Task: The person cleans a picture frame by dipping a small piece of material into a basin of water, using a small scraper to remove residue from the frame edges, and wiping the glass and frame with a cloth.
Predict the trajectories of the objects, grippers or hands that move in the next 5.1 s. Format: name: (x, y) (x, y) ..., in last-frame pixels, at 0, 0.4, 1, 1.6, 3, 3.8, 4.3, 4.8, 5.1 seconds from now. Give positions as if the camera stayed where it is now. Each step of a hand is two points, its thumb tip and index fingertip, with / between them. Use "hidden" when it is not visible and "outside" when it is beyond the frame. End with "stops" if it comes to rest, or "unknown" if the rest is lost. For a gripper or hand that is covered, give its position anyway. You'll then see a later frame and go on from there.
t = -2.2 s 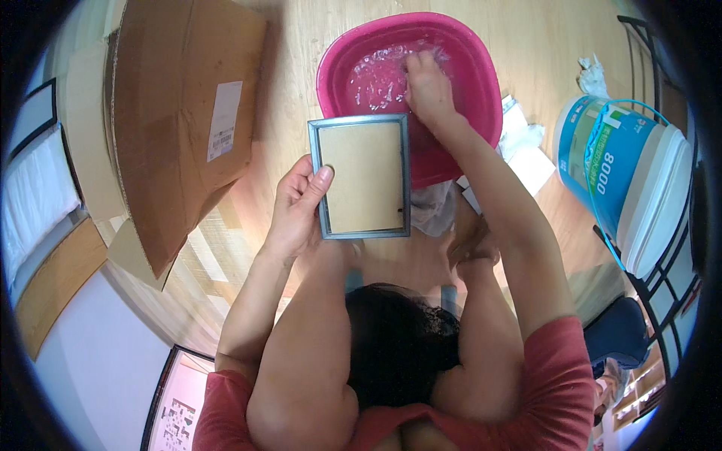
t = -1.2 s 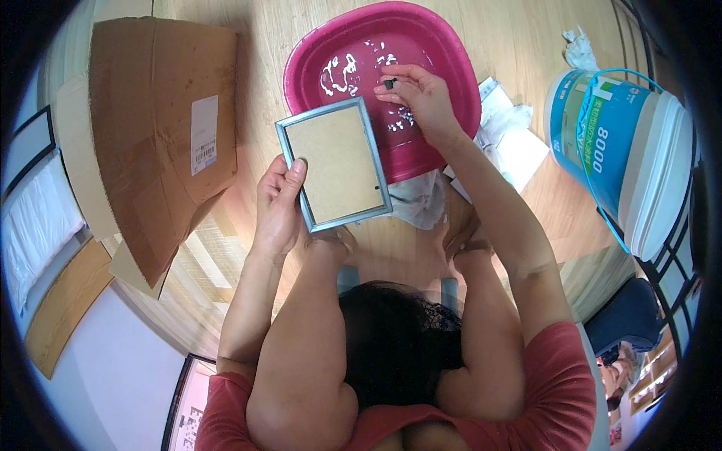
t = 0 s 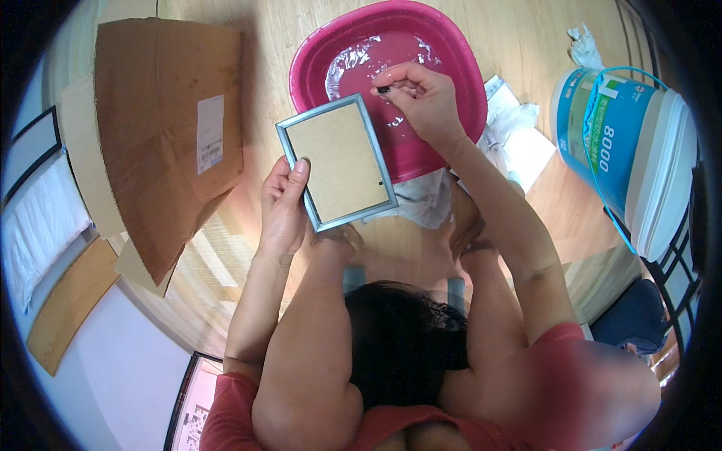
gray picture frame with tan backing: (337, 162) (340, 161) (345, 159) (347, 157) (337, 171) (474, 145) (476, 129) (459, 126) (452, 123)
small black clip: (384, 89) (388, 88) (393, 69) (393, 79) (415, 106) (505, 148) (513, 132) (473, 114) (470, 113)
left hand: (302, 159)/(313, 153) (304, 158)/(315, 152) (308, 155)/(319, 148) (309, 155)/(319, 146) (298, 166)/(304, 154) (448, 129)/(440, 123) (451, 108)/(436, 105) (436, 104)/(423, 105) (430, 100)/(419, 101)
right hand: (389, 90)/(382, 81) (394, 95)/(386, 77) (401, 78)/(397, 54) (398, 83)/(392, 58) (426, 107)/(414, 92) (508, 149)/(506, 137) (514, 134)/(515, 121) (481, 120)/(480, 102) (478, 118)/(477, 100)

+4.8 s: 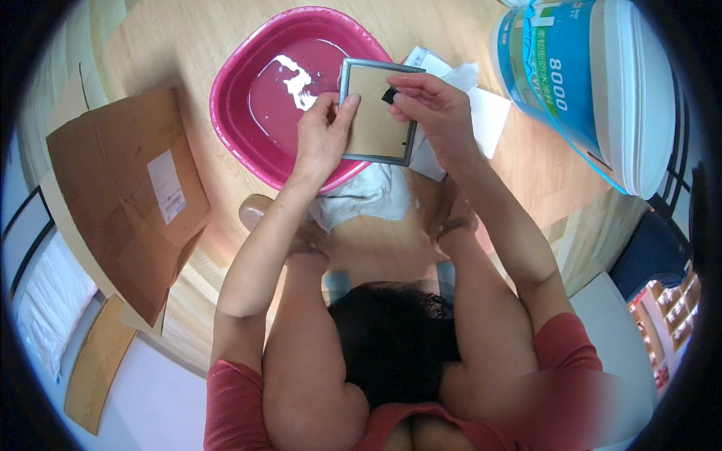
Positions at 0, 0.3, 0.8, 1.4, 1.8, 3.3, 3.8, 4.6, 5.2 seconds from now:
gray picture frame with tan backing: (378, 113) (368, 113) (392, 132) (429, 178) (448, 143) (428, 143) stops
small black clip: (390, 96) (384, 97) (465, 115) hidden hidden (372, 98) (331, 100) (327, 96) (317, 103)
small knife with pale handle: hidden hidden (449, 131) (451, 109) (470, 119) (379, 85) (408, 41) (371, 94) (355, 89)
left hand: (356, 98)/(349, 102) (348, 95)/(343, 99) (372, 129)/(370, 120) (418, 176)/(408, 166) (426, 142)/(418, 119) (365, 108)/(363, 91) (331, 102)/(333, 89) (315, 100)/(327, 95) (308, 108)/(313, 98)
right hand: (400, 99)/(395, 81) (394, 98)/(389, 81) (471, 112)/(466, 106) (464, 127)/(469, 116) (472, 117)/(468, 112) (389, 79)/(374, 87) (399, 46)/(394, 53) (343, 89)/(340, 96) (348, 74)/(336, 97)

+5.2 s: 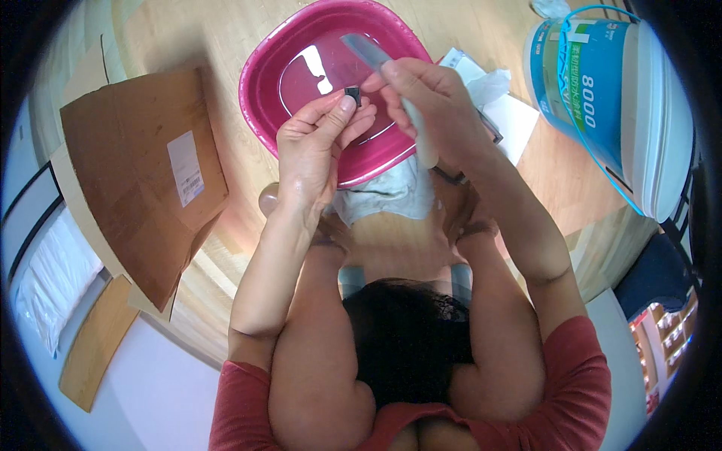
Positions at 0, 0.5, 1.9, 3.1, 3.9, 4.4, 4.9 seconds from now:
gray picture frame with tan backing: (463, 151) (463, 151) (463, 151) (463, 151) (463, 151) (465, 147) (484, 170)
small black clip: (353, 96) (334, 90) (338, 89) (343, 94) (366, 135) (378, 150) (361, 146)
small knife with pale handle: (396, 86) (382, 91) (372, 98) (372, 97) (494, 94) stops
left hand: (344, 100)/(350, 91) (322, 95)/(332, 89) (333, 97)/(338, 92) (337, 100)/(346, 96) (364, 135)/(364, 122) (371, 152)/(377, 137) (355, 147)/(358, 143)
right hand: (390, 70)/(374, 92) (395, 93)/(383, 102) (382, 113)/(377, 84) (377, 110)/(388, 93) (495, 101)/(498, 92) (486, 133)/(489, 124) (501, 138)/(495, 127)

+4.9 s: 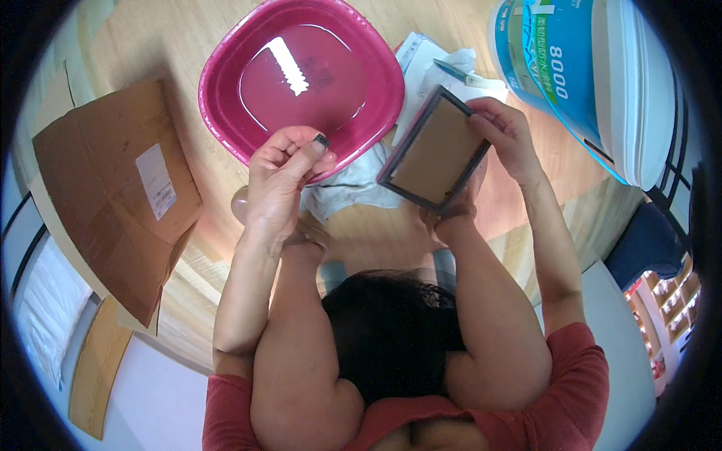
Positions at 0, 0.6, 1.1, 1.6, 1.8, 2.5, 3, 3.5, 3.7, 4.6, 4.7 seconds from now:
gray picture frame with tan backing: (439, 150) (341, 140) (332, 141) (316, 136) (326, 132) (332, 145) (337, 146) (330, 146) stops
small black clip: (322, 140) (338, 134) (330, 139) (350, 92) (344, 104) (336, 92) (347, 85) (359, 95) (356, 96) (345, 98) (345, 97)
left hand: (315, 141)/(319, 137) (335, 138)/(332, 126) (324, 142)/(320, 128) (306, 130)/(286, 90) (301, 126)/(287, 91) (305, 129)/(302, 102) (315, 134)/(304, 101) (321, 138)/(305, 96) (327, 140)/(311, 98) (307, 130)/(292, 97) (306, 130)/(293, 98)
right hand: (470, 118)/(463, 108) (383, 75)/(373, 63) (341, 143)/(322, 129) (365, 92)/(354, 73) (361, 102)/(348, 84) (345, 91)/(339, 80) (357, 81)/(345, 71) (364, 89)/(356, 79) (359, 97)/(349, 84) (362, 111)/(357, 88) (361, 107)/(356, 84)

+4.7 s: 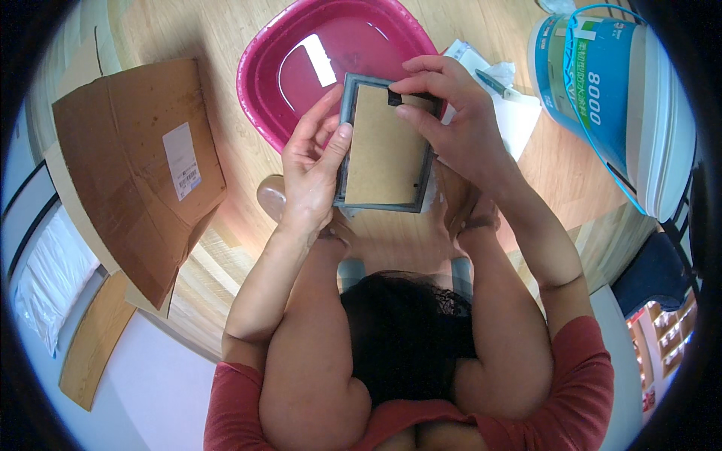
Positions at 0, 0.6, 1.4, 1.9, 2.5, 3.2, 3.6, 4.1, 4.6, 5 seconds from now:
small black clip: (395, 97) (392, 94) (389, 99) (389, 97) (382, 88) (370, 92) (363, 99) (360, 98) (367, 98) (370, 97)
left hand: (351, 125)/(338, 91) (342, 121)/(359, 112) (344, 121)/(363, 122) (359, 123)/(363, 114) (356, 120)/(360, 115) (340, 113)/(351, 117) (328, 114)/(351, 110) (329, 117)/(352, 119) (322, 103)/(353, 104) (324, 111)/(353, 112)
right hand: (409, 109)/(407, 86) (406, 105)/(406, 83) (411, 107)/(415, 78) (415, 104)/(414, 73) (416, 90)/(416, 67) (401, 114)/(394, 96) (393, 123)/(381, 101) (394, 123)/(382, 100) (400, 120)/(390, 95) (402, 116)/(392, 94)

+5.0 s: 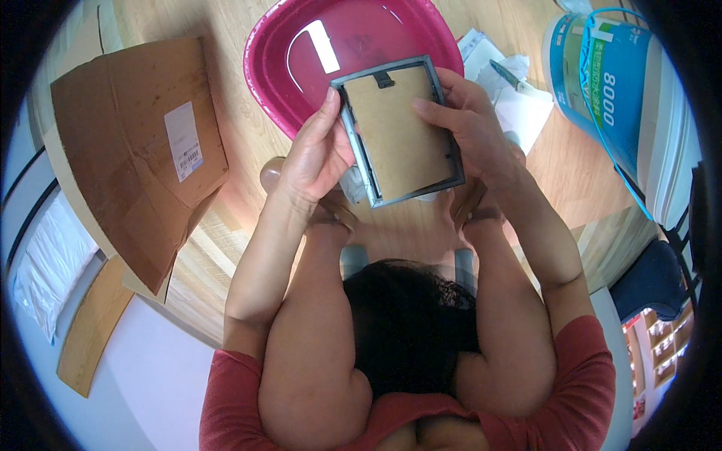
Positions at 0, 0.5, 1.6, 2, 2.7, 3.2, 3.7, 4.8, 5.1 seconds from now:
gray picture frame with tan backing: (399, 131) (405, 127) (389, 122) (293, 96) (327, 125) (367, 180) (351, 163) (379, 153) (355, 118)
small black clip: (384, 79) (393, 74) (372, 70) (244, 59) (301, 85) (378, 134) (342, 109) (374, 95) (331, 65)
white-gray cleaning cloth: (355, 187) (355, 187) (355, 187) (355, 187) (413, 174) (419, 170) (419, 177) (461, 152) (444, 170)
left hand: (335, 91)/(365, 94) (365, 116)/(369, 102) (380, 122)/(370, 106) (269, 99)/(272, 91) (317, 128)/(311, 110) (359, 165)/(356, 147) (339, 153)/(338, 133) (364, 132)/(367, 110) (333, 107)/(331, 91)
right hand: (417, 101)/(406, 78) (425, 96)/(417, 73) (407, 92)/(409, 74) (415, 168)/(416, 149) (428, 176)/(434, 157) (417, 157)/(419, 145) (426, 180)/(427, 166) (470, 115)/(452, 103) (440, 163)/(439, 144)

